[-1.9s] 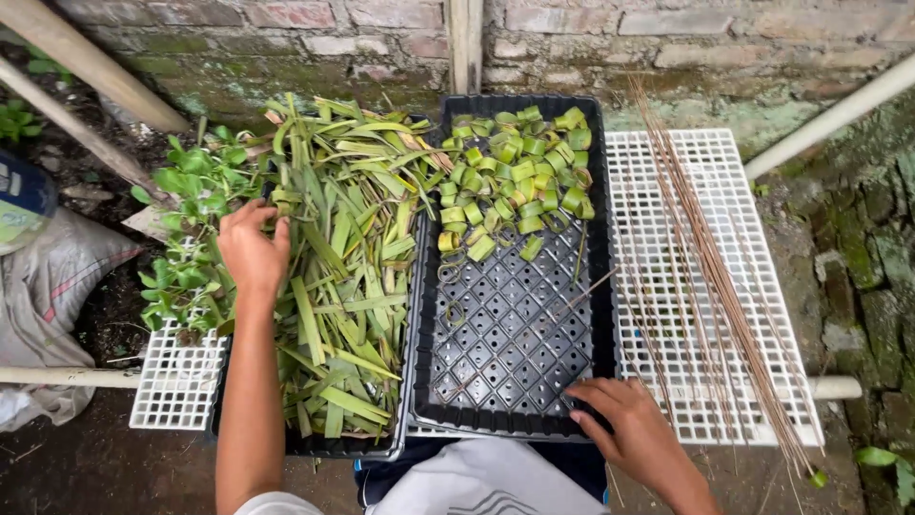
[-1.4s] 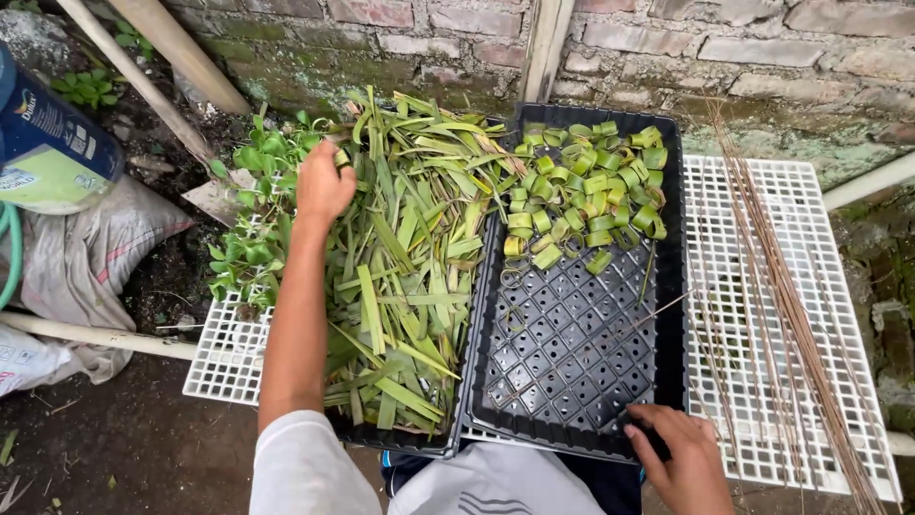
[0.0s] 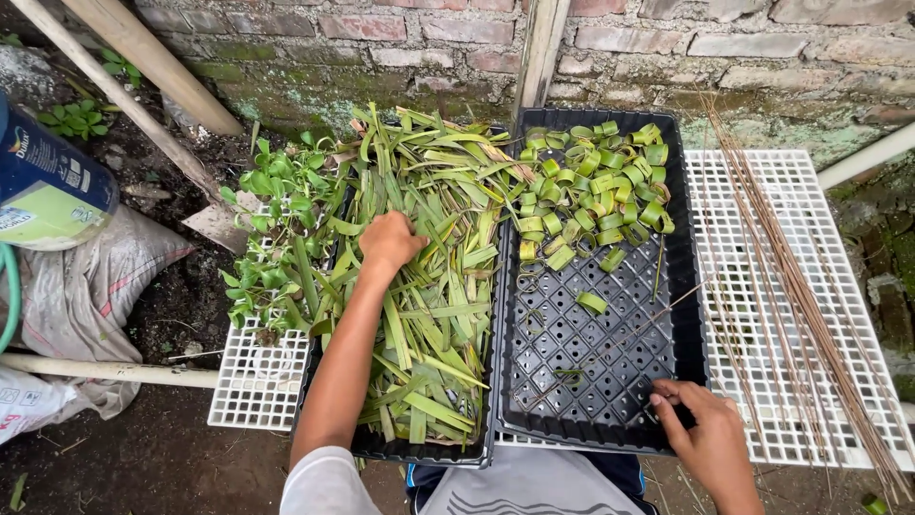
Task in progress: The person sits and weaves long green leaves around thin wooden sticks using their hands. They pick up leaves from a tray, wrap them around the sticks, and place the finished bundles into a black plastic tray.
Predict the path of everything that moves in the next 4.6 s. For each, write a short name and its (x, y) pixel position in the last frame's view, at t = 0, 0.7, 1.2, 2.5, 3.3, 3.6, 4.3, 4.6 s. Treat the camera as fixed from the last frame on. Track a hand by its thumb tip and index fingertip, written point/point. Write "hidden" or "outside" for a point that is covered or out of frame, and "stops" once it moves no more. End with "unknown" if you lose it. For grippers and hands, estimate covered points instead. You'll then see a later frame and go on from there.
green leaf strip: hidden (516, 285) (558, 358) (571, 365) (568, 364) (568, 361) (571, 367) (570, 356)
left hand: (430, 241)/(414, 250) (519, 294)/(514, 294) (553, 343)/(554, 335) (563, 353)/(578, 351) (562, 349)/(576, 350) (562, 346)/(574, 340) (567, 353)/(580, 355) (563, 355)/(574, 356)
right hand: (654, 403)/(655, 384) (589, 382)/(595, 348) (563, 388)/(550, 387) (568, 372)/(587, 365) (572, 369)/(592, 369) (574, 365)/(590, 370) (576, 363)/(591, 359) (575, 363)/(589, 357)

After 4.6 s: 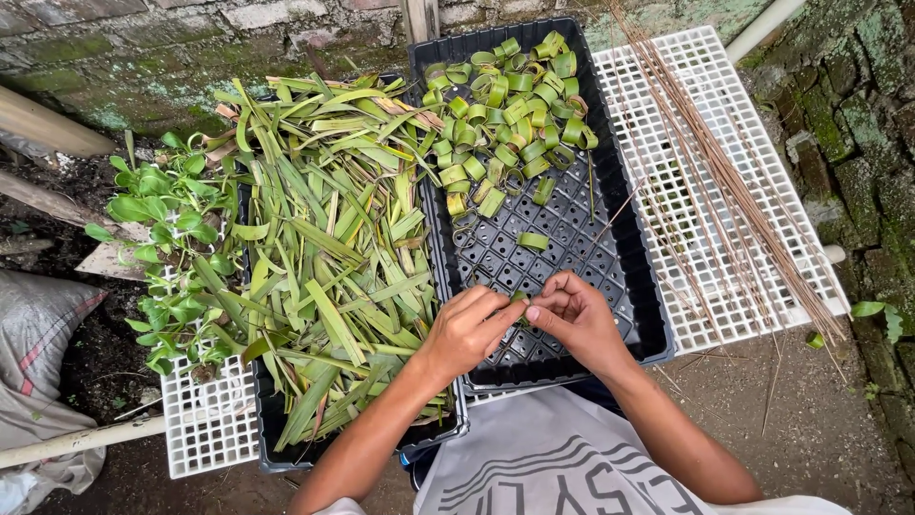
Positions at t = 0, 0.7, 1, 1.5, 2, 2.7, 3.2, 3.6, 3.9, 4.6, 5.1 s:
green leaf strip: (520, 305) (522, 296) (518, 292) (518, 303) (538, 313) (540, 299) (537, 308) (533, 306) (528, 305) (513, 288) (507, 290)
left hand: (512, 308)/(524, 305) (507, 298)/(515, 298) (510, 301)/(516, 302) (514, 300)/(517, 293) (540, 332)/(538, 334) (528, 320)/(536, 325) (535, 331)/(538, 331) (531, 318)/(532, 316) (527, 310)/(524, 302) (513, 296)/(498, 280) (501, 290)/(502, 289)
right hand: (529, 310)/(541, 299) (523, 307)/(534, 295) (529, 293)/(526, 297) (525, 305)/(529, 291) (539, 295)/(535, 286) (548, 312)/(543, 279) (535, 310)/(536, 301) (534, 317)/(526, 307) (531, 325)/(521, 312) (518, 294)/(524, 273) (508, 298)/(508, 290)

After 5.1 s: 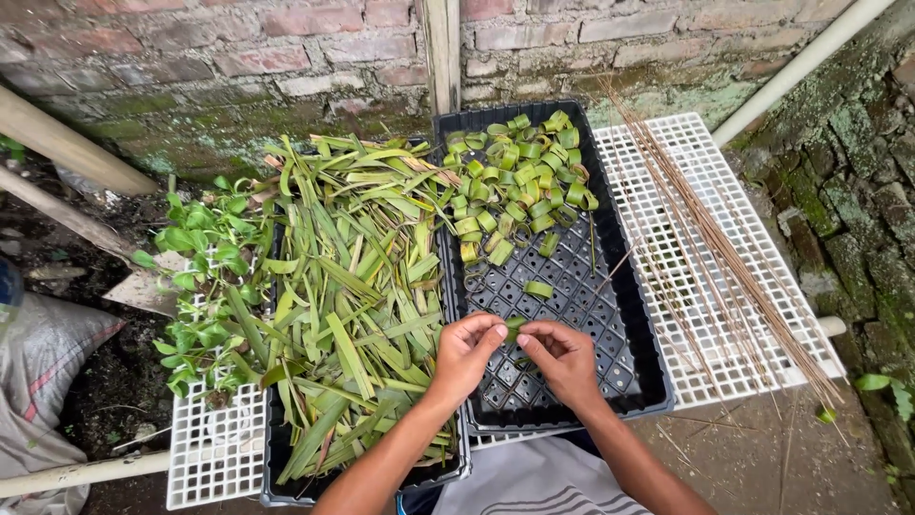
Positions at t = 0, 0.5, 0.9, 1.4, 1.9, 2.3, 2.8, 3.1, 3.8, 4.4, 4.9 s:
rolled green leaf ring: (539, 289) (539, 289) (539, 289) (539, 289) (539, 289) (539, 289) (537, 286) (530, 253) stops
green leaf strip: (515, 328) (516, 328) (519, 328) (520, 327) (475, 300) (456, 292) (460, 293) (474, 302) (490, 307) (469, 305) (479, 306)
left hand: (509, 327)/(511, 326) (508, 325)/(511, 327) (514, 331)/(517, 331) (514, 334)/(517, 330) (473, 304)/(478, 297) (451, 298)/(450, 291) (457, 297)/(454, 290) (473, 306)/(469, 298) (492, 324)/(489, 305) (468, 306)/(475, 298) (475, 308)/(483, 299)
right hand: (515, 335)/(515, 328) (524, 333)/(534, 314) (522, 325)/(520, 323) (528, 331)/(522, 326) (548, 341)/(546, 321) (528, 307)/(519, 275) (517, 331)/(523, 334) (503, 313)/(500, 307) (496, 315)/(495, 310) (516, 394)/(512, 392) (494, 394)/(502, 392)

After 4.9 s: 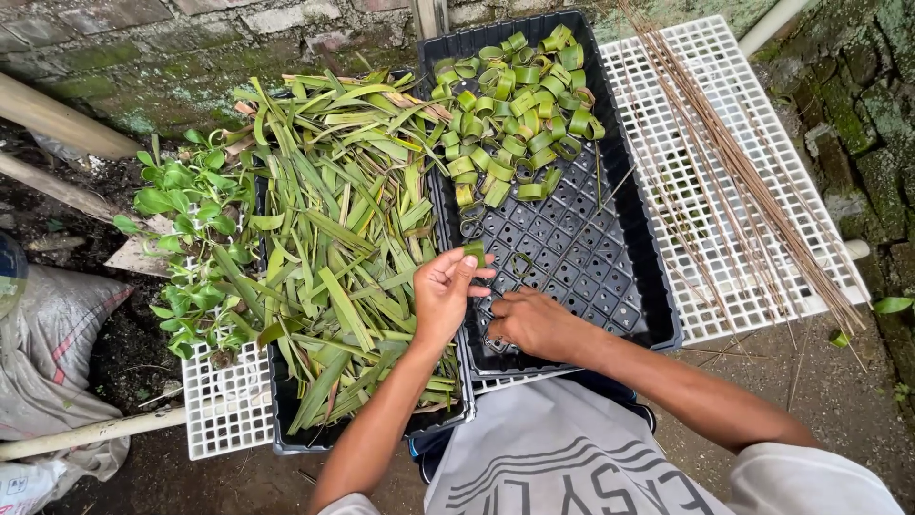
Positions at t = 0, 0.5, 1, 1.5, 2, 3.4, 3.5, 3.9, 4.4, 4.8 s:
thin wooden stick: (589, 222) (572, 252) (571, 274) (570, 285) (571, 293) (573, 271) (571, 270) (571, 268) (569, 270) (569, 262)
left hand: (471, 257)/(479, 247) (462, 257)/(469, 246) (468, 267)/(468, 249) (469, 270)/(472, 257) (470, 272)/(475, 261) (470, 263)/(477, 259) (469, 263)/(477, 260) (473, 272)/(481, 267) stops
right hand: (497, 341)/(505, 339) (502, 263)/(505, 268) (487, 268)/(484, 267) (488, 274)/(486, 275) (483, 272)/(477, 275) (494, 262)/(483, 255) (492, 263)/(480, 259) (492, 266)/(480, 266) (494, 273)/(486, 268) (497, 269)/(490, 272)

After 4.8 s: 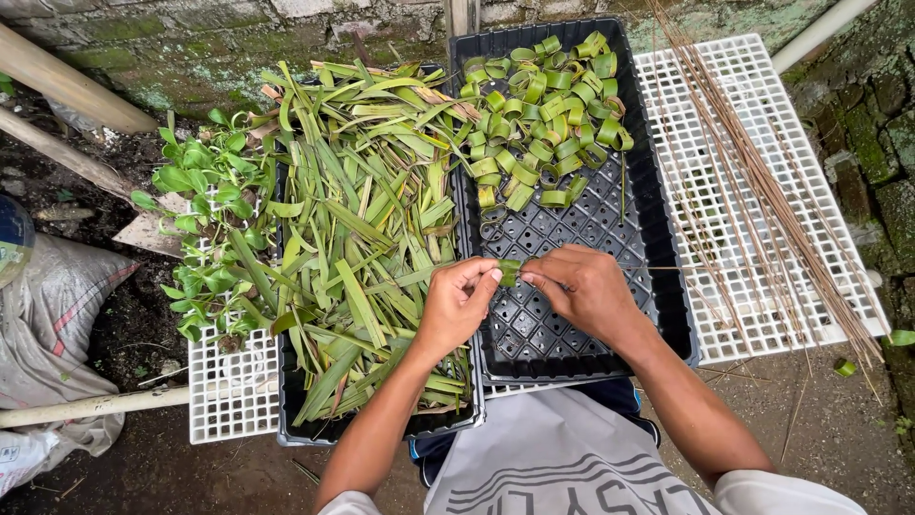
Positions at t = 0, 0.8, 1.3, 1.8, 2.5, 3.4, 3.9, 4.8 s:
green leaf strip: (509, 272) (506, 267) (484, 247) (505, 251) hidden hidden hidden hidden
thin wooden stick: (598, 272) (601, 275) (638, 343) (710, 297) (684, 314) (609, 295) (590, 295) (594, 303)
left hand: (497, 272)/(508, 270) (509, 275)/(510, 271) (480, 256)/(485, 252) (505, 265)/(505, 256) (524, 291)/(525, 285) (348, 261)/(350, 238) (346, 244)/(335, 259) (332, 252)/(321, 231)
right hand: (524, 273)/(516, 276) (522, 274)/(513, 274) (528, 308)/(520, 293) (642, 284)/(631, 277) (620, 302)/(606, 298) (572, 288)/(570, 283) (574, 298)/(571, 289) (572, 303)/(568, 299)

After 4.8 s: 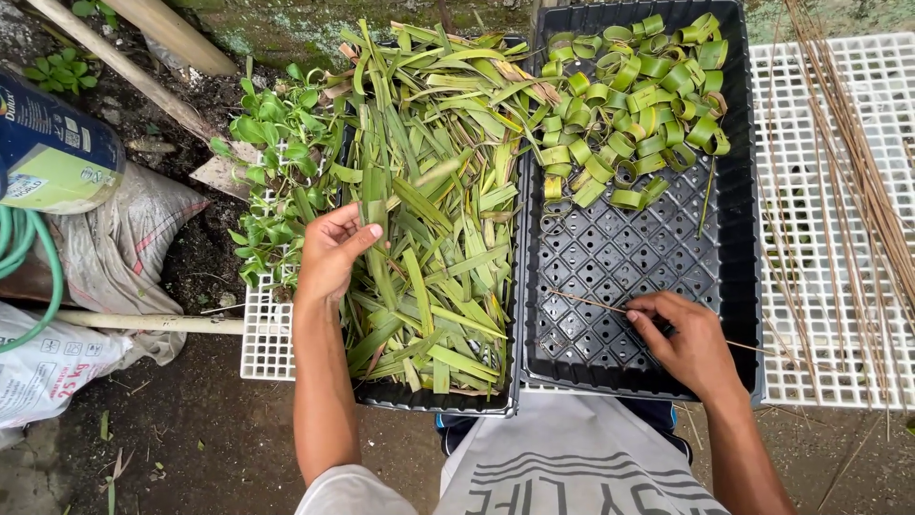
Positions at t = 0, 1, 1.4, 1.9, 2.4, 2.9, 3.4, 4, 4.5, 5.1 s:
thin wooden stick: (655, 320) (653, 323) (658, 328) (672, 337) (669, 336) (674, 333) (672, 336) (665, 329) stops
long dark green leaf strip: (376, 226) (424, 246) stops
broad green leaf strip: hidden (357, 182) (414, 228) (542, 292) (552, 302) (560, 309) (563, 307) (422, 286) (432, 303) (432, 303)
left hand: (392, 227)/(384, 205) (347, 168)/(341, 165) (404, 190)/(398, 183) (545, 277)/(543, 273) (552, 289)/(564, 277) (551, 294)/(568, 284) (549, 292)/(566, 295) (421, 202)/(426, 188) (437, 135)/(432, 132) (449, 120)/(435, 126)
right hand: (630, 316)/(626, 311) (629, 315)/(622, 311) (604, 323)/(597, 321) (555, 339)/(539, 337) (566, 320)/(553, 314) (561, 318)/(579, 280) (563, 321)/(580, 278) (586, 331)/(584, 313) (591, 335)/(590, 319) (580, 338)/(579, 323)

